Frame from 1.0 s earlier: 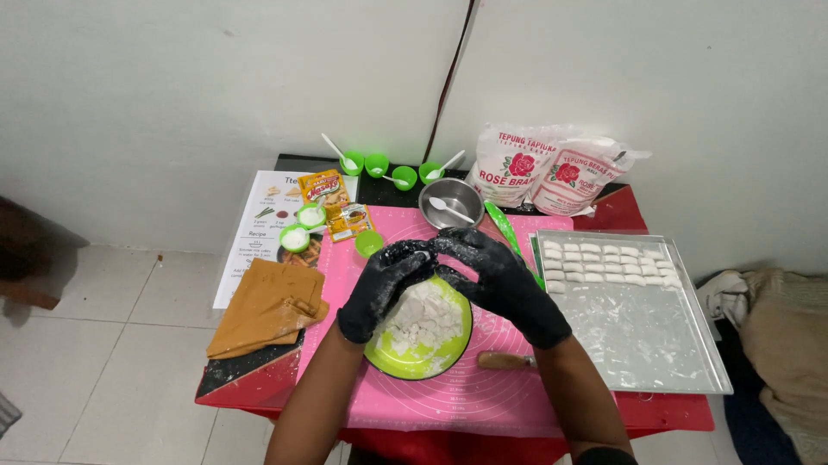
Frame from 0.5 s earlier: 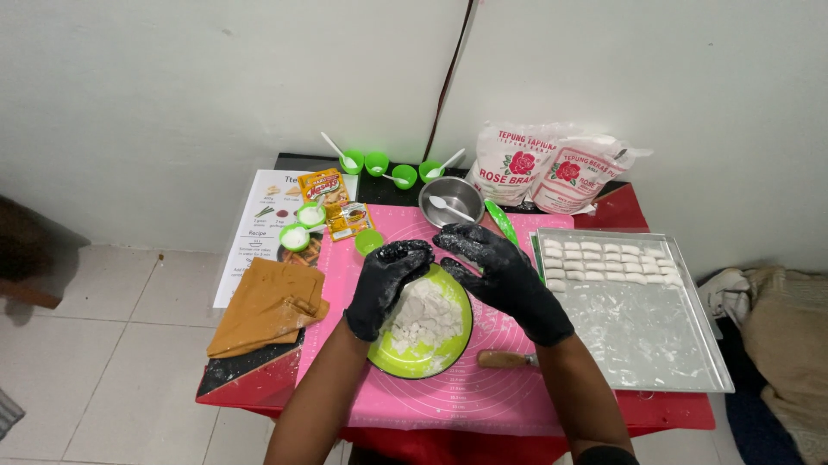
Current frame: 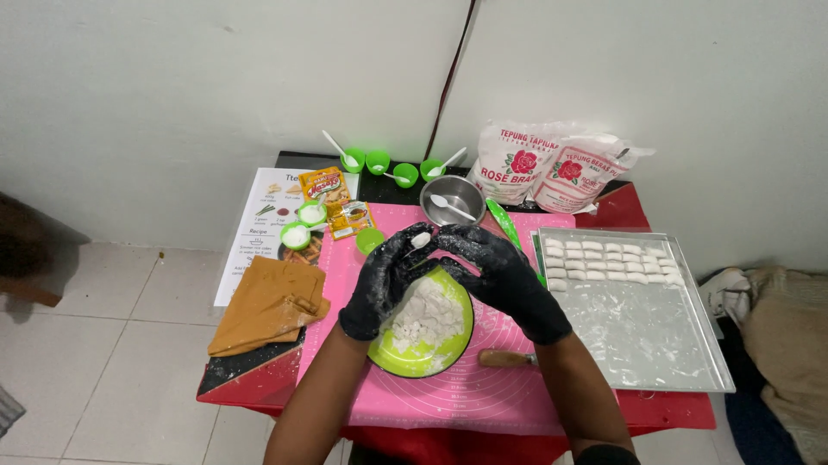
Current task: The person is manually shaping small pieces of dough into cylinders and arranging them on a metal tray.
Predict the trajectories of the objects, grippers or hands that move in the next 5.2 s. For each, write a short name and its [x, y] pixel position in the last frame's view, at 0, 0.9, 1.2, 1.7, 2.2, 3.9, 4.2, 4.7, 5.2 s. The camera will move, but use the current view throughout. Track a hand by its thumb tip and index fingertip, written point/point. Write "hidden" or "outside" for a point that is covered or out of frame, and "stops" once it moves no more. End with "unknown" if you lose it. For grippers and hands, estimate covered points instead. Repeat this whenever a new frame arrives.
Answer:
left hand: [405, 239]/[425, 229] [387, 232]/[438, 232] [382, 235]/[405, 238] [391, 234]/[425, 238] [378, 245]/[412, 248] [419, 257]/[429, 245] [369, 305]/[345, 265] [375, 364]/[357, 289] [401, 257]/[443, 260]
right hand: [440, 262]/[438, 242] [430, 269]/[432, 252] [401, 299]/[388, 280] [368, 328]/[356, 269] [369, 329]/[354, 274] [380, 302]/[372, 237] [375, 283]/[362, 236] [358, 322]/[359, 251] [410, 269]/[411, 205]

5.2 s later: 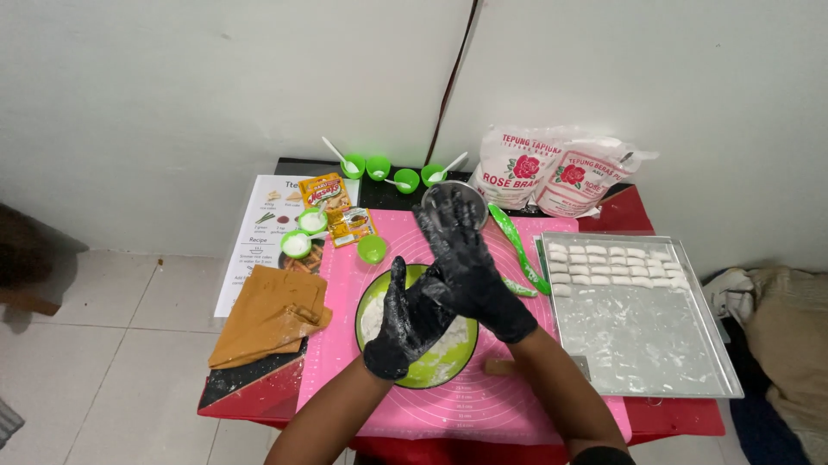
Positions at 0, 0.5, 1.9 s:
left hand: [401, 263]/[445, 266] [396, 259]/[445, 257] [375, 239]/[392, 230]
right hand: [412, 278]/[411, 213] [390, 305]/[384, 235] [439, 298]/[436, 283]

